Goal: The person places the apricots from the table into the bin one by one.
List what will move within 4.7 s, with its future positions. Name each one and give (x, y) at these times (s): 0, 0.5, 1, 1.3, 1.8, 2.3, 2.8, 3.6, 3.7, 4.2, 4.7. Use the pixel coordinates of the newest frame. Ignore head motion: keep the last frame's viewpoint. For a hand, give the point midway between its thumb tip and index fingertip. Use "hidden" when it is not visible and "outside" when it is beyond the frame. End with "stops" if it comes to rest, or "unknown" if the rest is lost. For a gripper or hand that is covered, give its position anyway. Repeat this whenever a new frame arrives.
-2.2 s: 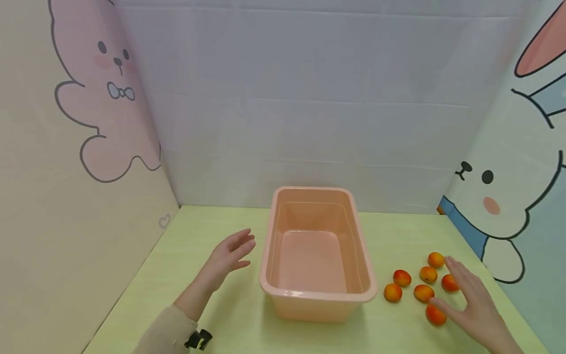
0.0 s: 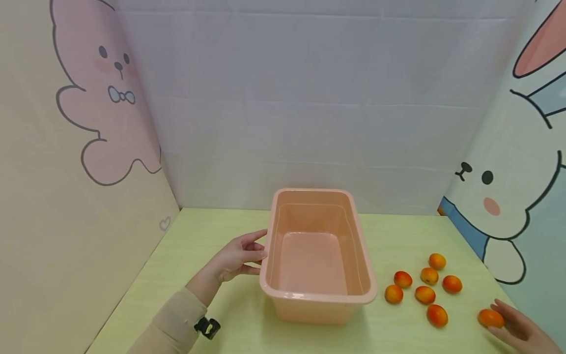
orange-red apricot: (491, 319) (491, 318) (492, 317) (480, 302) (441, 261) (397, 214) (358, 183) (302, 190) (300, 194) (293, 211) (289, 224)

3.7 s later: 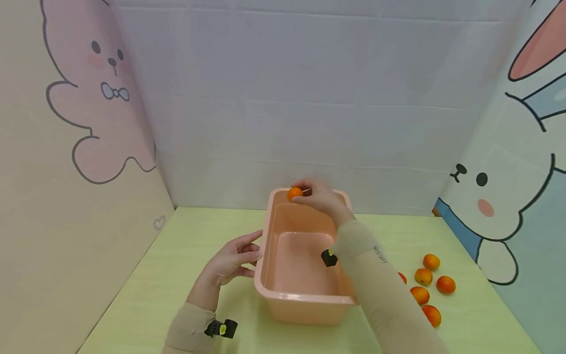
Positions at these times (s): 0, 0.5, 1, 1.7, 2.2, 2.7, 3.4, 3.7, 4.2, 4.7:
orange-red apricot: (295, 195) (289, 212) (284, 225) (283, 243) (316, 236) stops
right hand: (291, 195) (284, 212) (281, 225) (281, 236) (277, 215) (288, 205) (349, 203) (376, 225) (417, 250) (442, 265)

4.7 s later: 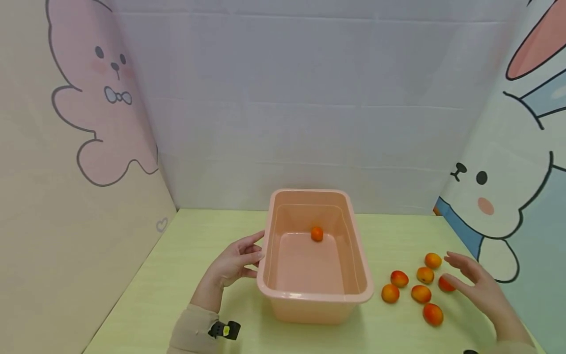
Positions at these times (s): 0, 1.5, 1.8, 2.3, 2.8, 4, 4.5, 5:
orange-red apricot: (447, 283) (448, 282) (448, 283) (453, 281) (448, 261) (378, 181) (342, 163) (304, 175)
right hand: (443, 264) (446, 276) (445, 276) (449, 277) (443, 259) (376, 182) (338, 165) (301, 177)

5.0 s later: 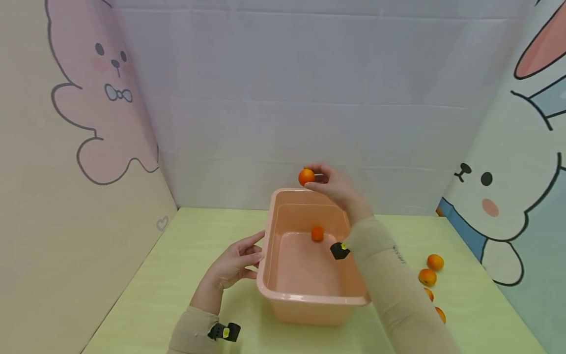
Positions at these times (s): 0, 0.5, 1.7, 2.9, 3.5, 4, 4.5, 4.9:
orange-red apricot: (307, 177) (295, 192) (289, 226) (300, 291) stops
right hand: (303, 177) (291, 193) (285, 227) (302, 192) (333, 197) (361, 219) (392, 249) (415, 270)

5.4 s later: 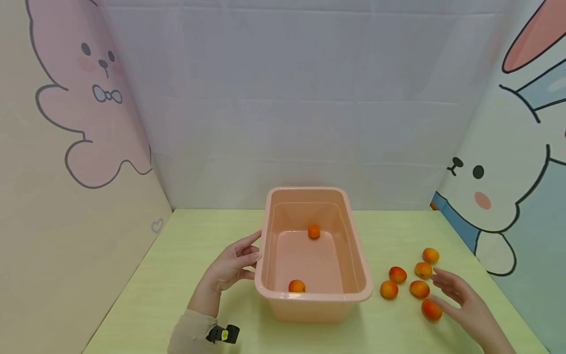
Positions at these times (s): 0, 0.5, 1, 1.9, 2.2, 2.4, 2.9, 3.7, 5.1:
orange-red apricot: (432, 309) (432, 309) (432, 310) (442, 305) (448, 296) (446, 287) (425, 254) (373, 194) (292, 191)
right hand: (428, 282) (434, 293) (428, 302) (435, 303) (440, 292) (440, 282) (420, 251) (368, 193) (288, 192)

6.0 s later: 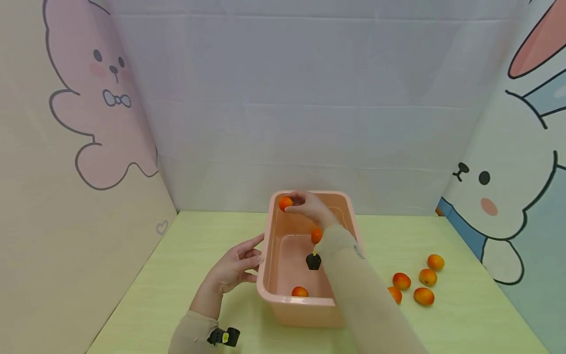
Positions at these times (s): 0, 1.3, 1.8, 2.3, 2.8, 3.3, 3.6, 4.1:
orange-red apricot: (286, 204) (284, 237) (290, 249) stops
right hand: (283, 205) (283, 236) (284, 228) (288, 210) (302, 206) (335, 218) (365, 228) (400, 254)

